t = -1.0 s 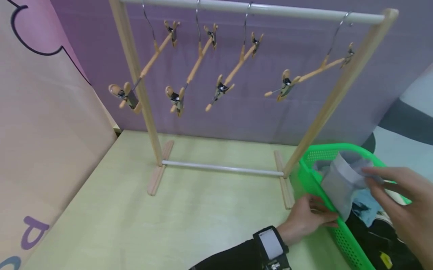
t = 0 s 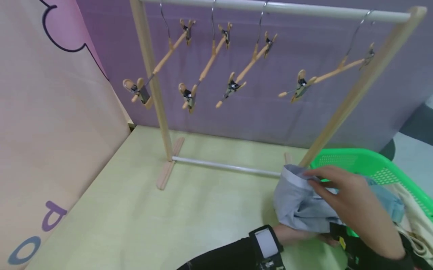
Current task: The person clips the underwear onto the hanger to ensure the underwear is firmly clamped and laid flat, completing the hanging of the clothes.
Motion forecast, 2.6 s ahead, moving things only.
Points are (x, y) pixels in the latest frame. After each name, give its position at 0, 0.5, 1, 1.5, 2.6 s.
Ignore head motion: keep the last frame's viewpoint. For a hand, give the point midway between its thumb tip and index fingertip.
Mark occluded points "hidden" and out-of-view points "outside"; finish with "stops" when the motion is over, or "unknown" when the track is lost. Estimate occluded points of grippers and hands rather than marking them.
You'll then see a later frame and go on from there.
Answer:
light gray boxer underwear: (302, 202) (298, 210) (289, 209) (279, 200) hidden
left hand: (333, 226) (280, 224) (265, 178) (260, 176) unknown
right hand: (306, 181) (291, 183) (279, 180) (271, 178) unknown

